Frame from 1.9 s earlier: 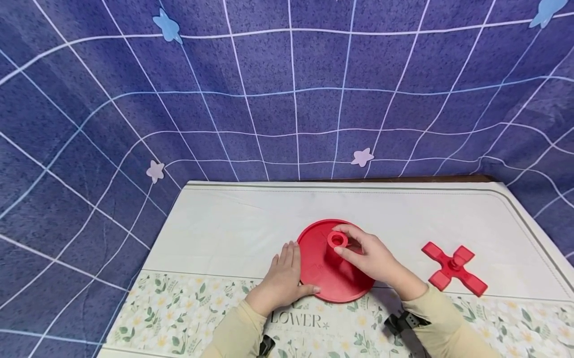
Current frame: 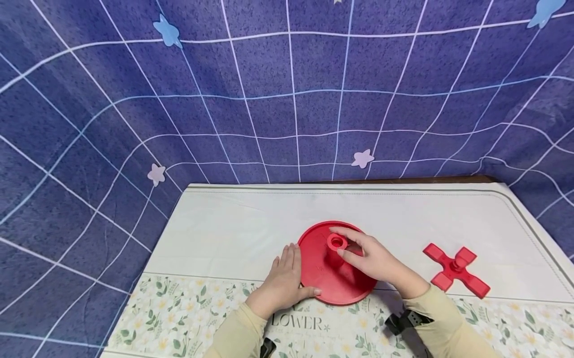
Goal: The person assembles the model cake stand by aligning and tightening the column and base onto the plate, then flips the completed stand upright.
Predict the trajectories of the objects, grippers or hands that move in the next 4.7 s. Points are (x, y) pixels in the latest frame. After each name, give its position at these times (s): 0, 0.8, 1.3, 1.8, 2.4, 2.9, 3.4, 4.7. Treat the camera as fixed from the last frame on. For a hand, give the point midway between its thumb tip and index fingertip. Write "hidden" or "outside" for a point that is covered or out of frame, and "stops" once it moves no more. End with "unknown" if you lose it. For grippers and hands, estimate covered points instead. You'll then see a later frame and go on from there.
red cross-shaped base: (456, 270) (456, 270) (456, 270) (456, 270) (456, 270) (456, 270) (456, 267) (412, 237)
right hand: (328, 242) (327, 243) (327, 244) (327, 245) (327, 242) (334, 239) (452, 253) (416, 228)

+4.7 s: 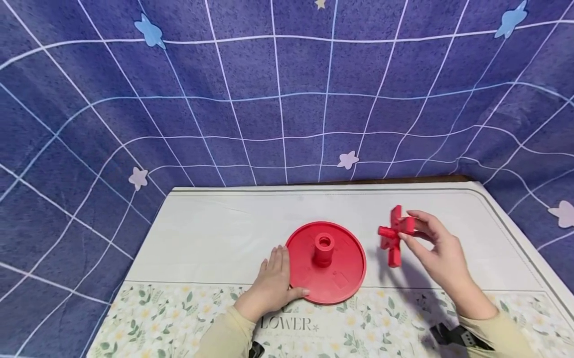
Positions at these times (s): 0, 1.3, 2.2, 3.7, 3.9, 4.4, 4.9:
red cross-shaped base: (396, 235) (329, 232) (324, 239) stops
right hand: (399, 226) (302, 247) (342, 227) (346, 232) (344, 242) (327, 261) (333, 250)

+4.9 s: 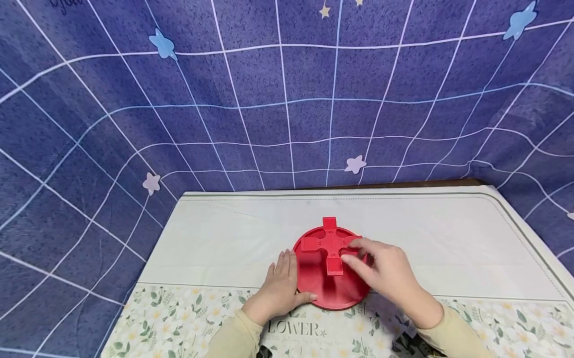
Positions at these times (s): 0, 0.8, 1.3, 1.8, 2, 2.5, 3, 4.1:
right hand: (340, 254) (346, 262) (329, 268) (353, 240) (352, 243) (340, 266) (336, 262) (350, 246)

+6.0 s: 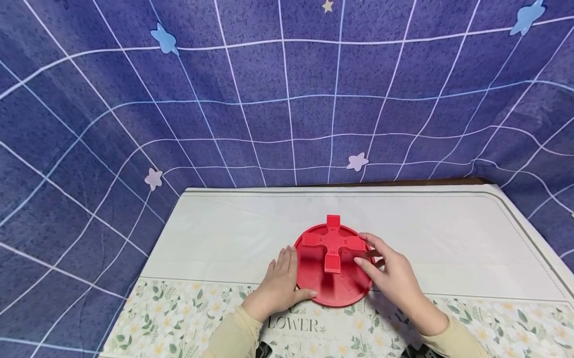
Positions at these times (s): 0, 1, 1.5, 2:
red cross-shaped base: (333, 241) (333, 241) (334, 241) (336, 224)
left hand: (299, 270) (295, 268) (295, 266) (294, 259)
right hand: (351, 249) (357, 269) (358, 267) (366, 264)

